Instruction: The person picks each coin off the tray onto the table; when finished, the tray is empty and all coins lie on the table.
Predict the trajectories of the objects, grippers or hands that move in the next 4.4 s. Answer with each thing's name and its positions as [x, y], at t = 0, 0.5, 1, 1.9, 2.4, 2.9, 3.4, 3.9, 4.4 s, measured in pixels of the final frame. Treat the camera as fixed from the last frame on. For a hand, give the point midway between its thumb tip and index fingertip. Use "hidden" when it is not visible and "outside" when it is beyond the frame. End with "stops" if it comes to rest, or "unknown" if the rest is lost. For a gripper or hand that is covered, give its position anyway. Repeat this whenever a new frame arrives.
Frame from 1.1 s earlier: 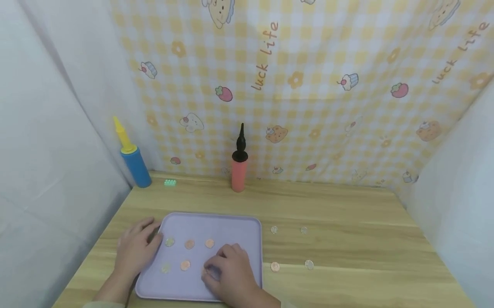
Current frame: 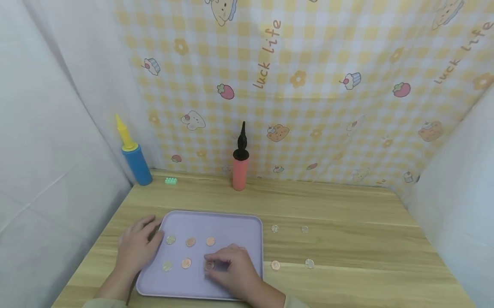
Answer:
dark copper coin: [209, 266] [210, 263] [212, 271] [305, 230] [339, 230] [332, 231] hidden hidden hidden
right hand: [201, 269] [202, 264] [204, 275] [299, 233] [334, 232] [330, 234] [329, 234] [328, 234] [327, 227]

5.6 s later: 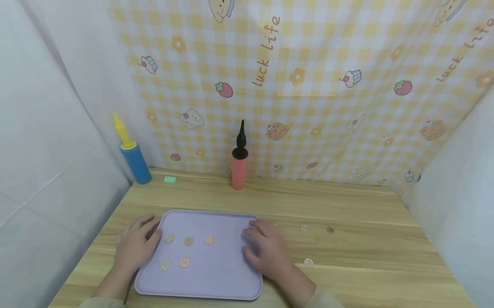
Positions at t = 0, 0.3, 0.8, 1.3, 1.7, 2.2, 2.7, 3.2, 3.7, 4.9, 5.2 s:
shiny copper coin: [209, 240] [209, 240] [209, 240] [210, 248] [212, 255] [210, 257] [209, 254] [212, 250] [210, 254] [225, 252] [245, 246]
right hand: [240, 242] [221, 247] [203, 249] [204, 254] [207, 258] [207, 261] [203, 261] [204, 252] [203, 257] [219, 255] [239, 248]

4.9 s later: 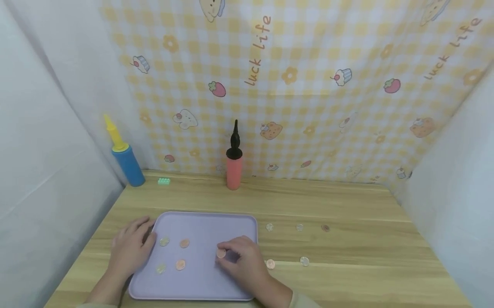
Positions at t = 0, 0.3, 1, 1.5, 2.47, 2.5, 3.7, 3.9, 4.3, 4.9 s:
shiny copper coin: [221, 253] [240, 246] [300, 251] [331, 262] stops
right hand: [215, 256] [234, 248] [294, 256] [324, 265] [327, 265] [327, 265] [297, 251] [276, 251] [237, 257] [187, 269]

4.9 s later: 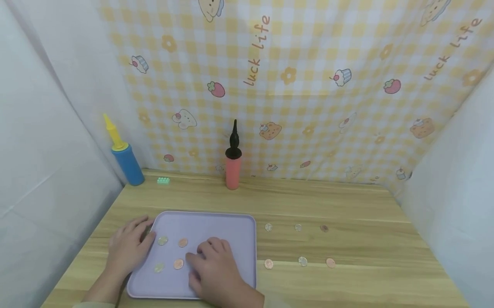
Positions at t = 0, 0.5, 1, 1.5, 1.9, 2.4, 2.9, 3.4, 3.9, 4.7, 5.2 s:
shiny copper coin: [178, 264] [178, 264] [178, 268] [183, 273] [179, 275] [183, 265] [184, 268] [187, 270] [214, 268] [282, 239] [329, 227]
right hand: [185, 268] [177, 265] [172, 271] [175, 277] [172, 278] [174, 268] [175, 271] [178, 275] [207, 272] [277, 242] [324, 231]

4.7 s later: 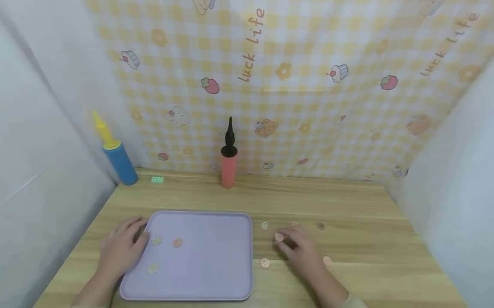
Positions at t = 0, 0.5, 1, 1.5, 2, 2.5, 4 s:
shiny copper coin: [279, 237] [326, 225] [341, 224] [343, 226] hidden hidden [342, 226]
right hand: [274, 240] [321, 228] [337, 227] [340, 228] [341, 227] [338, 226] [232, 239]

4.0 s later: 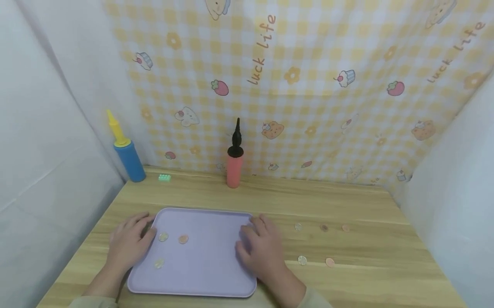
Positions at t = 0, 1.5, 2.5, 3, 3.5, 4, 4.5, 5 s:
copper coin: [183, 239] hidden [178, 256] [178, 254] [178, 257] [187, 263] [205, 264] [233, 263]
right hand: [237, 237] [174, 246] [170, 259] [169, 260] [169, 260] [179, 268] [198, 267] [226, 267]

